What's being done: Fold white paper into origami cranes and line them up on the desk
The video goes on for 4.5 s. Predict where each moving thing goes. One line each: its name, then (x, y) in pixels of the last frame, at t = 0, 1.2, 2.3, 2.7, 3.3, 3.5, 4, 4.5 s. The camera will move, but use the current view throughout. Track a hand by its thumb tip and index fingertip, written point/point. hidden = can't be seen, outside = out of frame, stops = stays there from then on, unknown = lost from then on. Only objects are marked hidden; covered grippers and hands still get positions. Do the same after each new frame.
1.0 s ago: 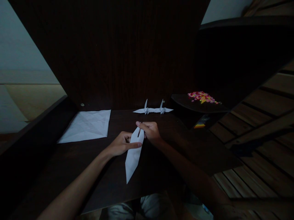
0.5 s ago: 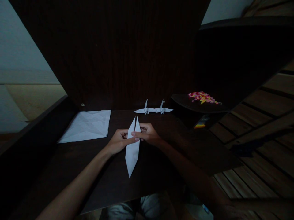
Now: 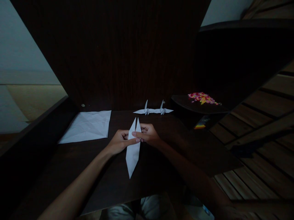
partly folded white paper crane: (133, 148) (133, 142) (131, 147) (130, 148) (130, 138) (132, 137) (137, 132) (135, 131)
left hand: (141, 142)/(141, 139) (138, 136)/(136, 136) (140, 135)/(138, 139) (141, 135)/(137, 138) (130, 126)/(130, 129) (131, 126)/(130, 127) (133, 131)/(135, 129) (131, 133)/(133, 126)
right hand: (133, 135)/(134, 133) (134, 130)/(135, 128) (135, 126)/(138, 133) (137, 123)/(141, 131) (132, 133)/(136, 133) (133, 129)/(136, 130) (140, 123)/(143, 121) (142, 131)/(137, 128)

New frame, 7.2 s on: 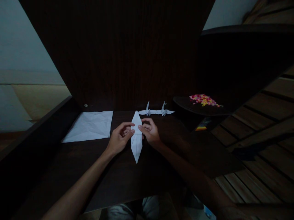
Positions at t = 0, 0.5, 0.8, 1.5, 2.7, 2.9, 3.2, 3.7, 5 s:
partly folded white paper crane: (136, 137) (137, 139) (136, 139) (135, 140) (135, 133) (134, 129) (134, 123) (134, 123) (137, 129)
left hand: (135, 131)/(134, 126) (136, 131)/(134, 126) (135, 130)/(134, 131) (133, 128)/(133, 131) (134, 129)/(135, 128) (134, 130)/(134, 123) (134, 131)/(134, 120) (133, 132)/(137, 125) (135, 130)/(132, 119)
right hand: (139, 126)/(142, 122) (139, 127)/(141, 122) (138, 129)/(141, 124) (139, 128)/(143, 123) (138, 127)/(139, 126) (137, 130)/(136, 126) (137, 130)/(135, 123) (140, 129)/(135, 127) (141, 125)/(141, 123)

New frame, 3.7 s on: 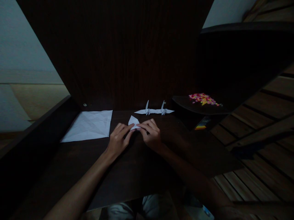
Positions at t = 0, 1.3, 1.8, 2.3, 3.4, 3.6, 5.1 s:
left hand: (133, 132)/(136, 124) (134, 130)/(131, 118) (133, 127)/(131, 128) (136, 130)/(135, 129) (136, 130)/(134, 128) (135, 131)/(134, 124) (137, 132)/(132, 125)
right hand: (139, 128)/(135, 126) (140, 124)/(141, 123) (132, 133)/(135, 125) (138, 125)/(138, 125) (136, 129)/(143, 120) (137, 128)/(143, 120) (136, 128)/(141, 121)

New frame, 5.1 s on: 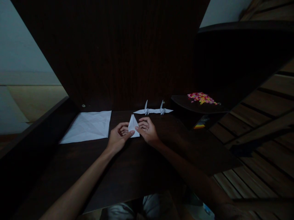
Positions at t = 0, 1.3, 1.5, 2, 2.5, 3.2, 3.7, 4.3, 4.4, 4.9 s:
left hand: (136, 132)/(131, 125) (133, 129)/(127, 124) (134, 130)/(129, 122) (132, 127)/(132, 129) (130, 129)/(131, 130) (129, 127)/(131, 131) (129, 127)/(131, 128) (131, 128)/(133, 130) (131, 128)/(133, 130) (137, 133)/(134, 125)
right hand: (135, 128)/(140, 121) (135, 129)/(140, 121) (136, 128)/(140, 122) (136, 129)/(139, 126) (136, 130)/(137, 129) (136, 129)/(139, 125) (134, 130)/(136, 128) (138, 127)/(141, 126) (138, 127)/(140, 126) (138, 126)/(140, 124)

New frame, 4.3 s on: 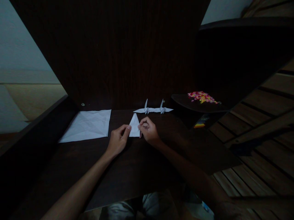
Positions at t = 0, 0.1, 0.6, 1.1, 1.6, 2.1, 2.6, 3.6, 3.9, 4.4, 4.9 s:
partly folded white paper crane: (135, 126) (135, 126) (134, 126) (131, 124) (130, 125) (131, 121) (135, 119) (131, 119) (132, 120) (136, 119) (135, 122)
left hand: (131, 127)/(133, 129) (131, 127)/(133, 129) (137, 132)/(134, 124) (134, 130)/(129, 121) (135, 132)/(130, 121) (132, 129)/(126, 116) (133, 128)/(131, 124) (131, 126)/(130, 125) (133, 128)/(133, 124) (133, 128)/(134, 122) (131, 128)/(131, 121)
right hand: (138, 126)/(141, 125) (138, 126)/(140, 125) (138, 125)/(140, 123) (136, 129)/(140, 119) (135, 128)/(137, 122) (135, 128)/(137, 121) (135, 127)/(137, 126) (138, 125)/(138, 121) (136, 126)/(138, 121) (135, 127)/(142, 118) (135, 129)/(137, 128)

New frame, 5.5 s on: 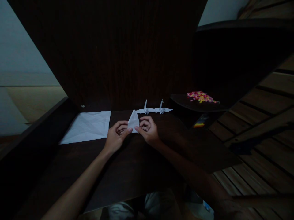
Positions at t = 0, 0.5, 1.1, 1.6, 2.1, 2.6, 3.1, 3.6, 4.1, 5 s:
partly folded white paper crane: (134, 122) (134, 127) (134, 132) (136, 129) (134, 123) (133, 121) (132, 121) (133, 125) stops
left hand: (133, 129)/(129, 124) (135, 132)/(131, 133) (135, 131)/(133, 133) (135, 130)/(135, 125) (133, 130)/(129, 122) (132, 129)/(129, 125) (131, 128)/(131, 125) (128, 129)/(131, 128) (129, 127)/(130, 127) (134, 130)/(128, 126)
right hand: (135, 128)/(140, 120) (134, 129)/(136, 124) (135, 127)/(137, 129) (138, 123)/(138, 124) (136, 128)/(137, 115) (135, 131)/(135, 123) (136, 128)/(135, 125) (136, 128)/(135, 128) (138, 128)/(134, 128) (136, 129)/(143, 124)

